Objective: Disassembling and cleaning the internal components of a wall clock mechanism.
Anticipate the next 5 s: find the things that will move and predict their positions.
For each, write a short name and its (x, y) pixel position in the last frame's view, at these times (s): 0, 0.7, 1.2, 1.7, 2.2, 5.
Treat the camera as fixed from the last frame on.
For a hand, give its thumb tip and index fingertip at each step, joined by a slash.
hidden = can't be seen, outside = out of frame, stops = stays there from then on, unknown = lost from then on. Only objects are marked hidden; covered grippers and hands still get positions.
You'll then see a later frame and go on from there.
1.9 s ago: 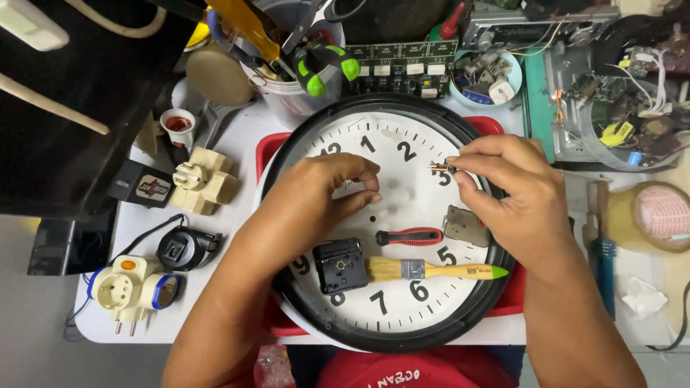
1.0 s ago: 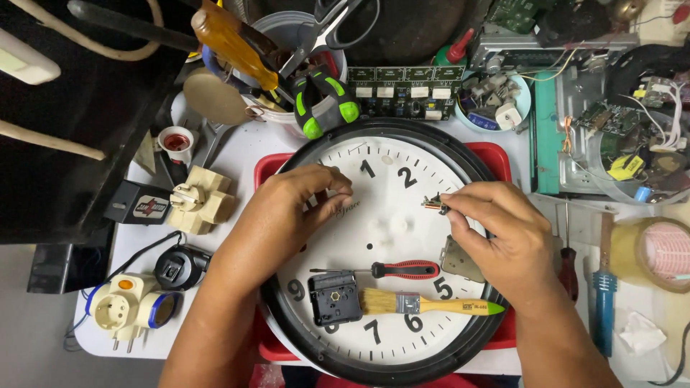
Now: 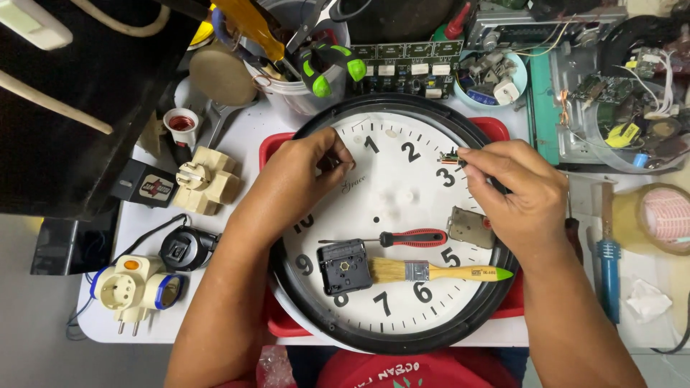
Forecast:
small copper coil and circuit board assembly: (451, 160) (449, 156) (455, 151) (455, 144) (446, 148) (444, 149)
left hand: (339, 170)/(346, 170) (345, 163)/(345, 164) (348, 150)/(350, 167) (355, 146)/(351, 161) (357, 154)/(350, 173) outside
right hand: (470, 161)/(463, 150) (466, 161)/(458, 147) (471, 161)/(465, 144) (470, 151)/(460, 139) (464, 152)/(452, 138) (461, 149)/(451, 140)

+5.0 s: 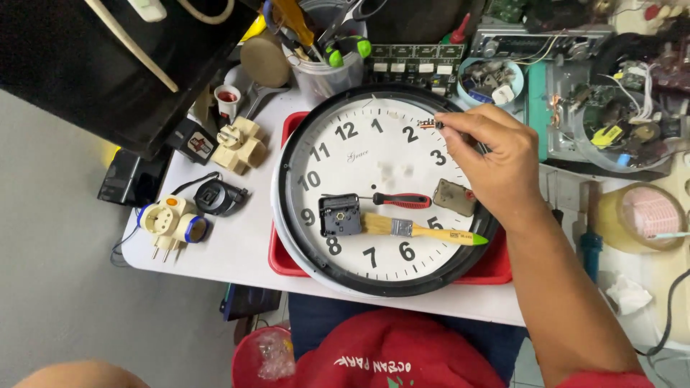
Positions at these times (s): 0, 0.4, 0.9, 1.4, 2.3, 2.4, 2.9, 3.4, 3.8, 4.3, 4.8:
small copper coil and circuit board assembly: (430, 124) (433, 133) (433, 134) (429, 134) (444, 137) (443, 137) (444, 142) (434, 150) (434, 150) (437, 149) (445, 146)
left hand: (167, 351)/(176, 345) (280, 243)/(281, 243) (357, 141)/(353, 147) (349, 161)/(352, 157) (342, 136)/(341, 146) stops
right hand: (445, 126)/(435, 116) (448, 133)/(440, 125) (450, 136)/(438, 123) (446, 136)/(435, 126) (461, 138)/(451, 127) (460, 139)/(452, 129) (465, 143)/(454, 129) (456, 155)/(437, 146) (458, 156)/(439, 145) (453, 152)/(443, 139) (457, 152)/(452, 138)

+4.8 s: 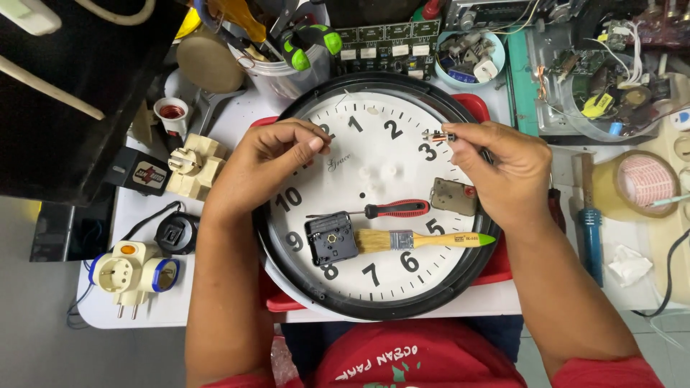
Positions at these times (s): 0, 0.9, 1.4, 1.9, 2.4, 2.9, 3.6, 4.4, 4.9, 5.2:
small copper coil and circuit board assembly: (440, 137) (462, 123) (449, 122) (436, 131) (439, 129) (440, 127) (445, 128) (450, 110) stops
black square clock movement housing: (331, 238) (331, 238) (331, 238) (331, 238) (331, 238) (331, 238) (331, 238) (331, 238) (330, 235) (314, 223)
left hand: (324, 141)/(326, 150) (325, 142)/(327, 151) (322, 140)/(326, 151) (322, 140)/(326, 151) (322, 141)/(326, 149) (321, 140)/(328, 150) (313, 145)/(306, 166) (341, 271)/(296, 205) (337, 266)/(309, 209) (324, 255)/(290, 197)
right hand: (453, 141)/(447, 127) (480, 129)/(473, 125) (462, 131)/(457, 122) (450, 134)/(444, 124) (455, 131)/(448, 122) (453, 134)/(451, 120) (457, 133)/(457, 120) (459, 116)/(456, 106) stops

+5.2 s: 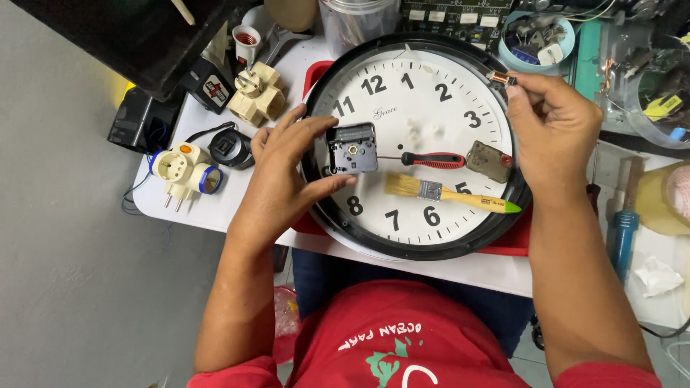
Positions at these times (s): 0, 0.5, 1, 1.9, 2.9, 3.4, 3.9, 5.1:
small copper coil and circuit board assembly: (501, 80) (503, 80) (501, 84) (495, 94) stops
black square clock movement housing: (353, 149) (418, 103) (430, 105) (409, 106) (409, 106) (410, 105) (328, 67) (343, 123)
left hand: (353, 184)/(335, 124) (401, 136)/(413, 72) (417, 144)/(423, 81) (399, 141)/(402, 76) (397, 140)/(403, 74) (398, 140)/(402, 74) (336, 103)/(310, 47) (344, 152)/(328, 100)
right hand: (511, 88)/(513, 73) (513, 90)/(515, 75) (512, 95)/(512, 81) (508, 100)/(508, 88) stops

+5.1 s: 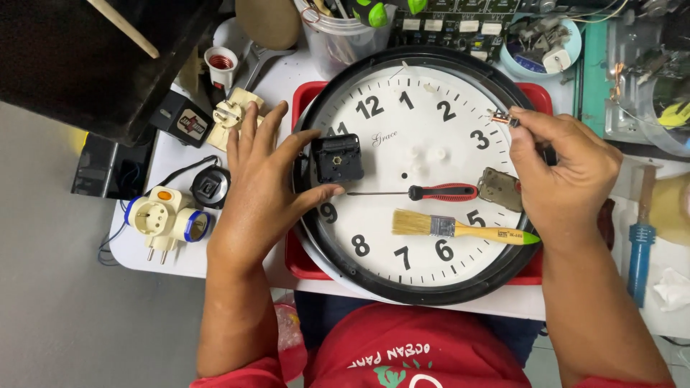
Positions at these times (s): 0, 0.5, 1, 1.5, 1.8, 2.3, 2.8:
small copper coil and circuit board assembly: (503, 119) (521, 113) (556, 101) (539, 106) (530, 112) (527, 114) (519, 117)
left hand: (341, 191)/(319, 133) (351, 180)/(314, 120) outside/(542, 341) (488, 277)/(504, 241) (382, 75)/(385, 73) (357, 91)/(357, 98) (356, 99)/(359, 102)
right hand: (518, 124)/(519, 114) (532, 121)/(532, 109) (567, 115)/(572, 110) (555, 118)/(561, 109) (542, 121)/(548, 107) (541, 117)/(544, 106) (539, 118)/(538, 107)

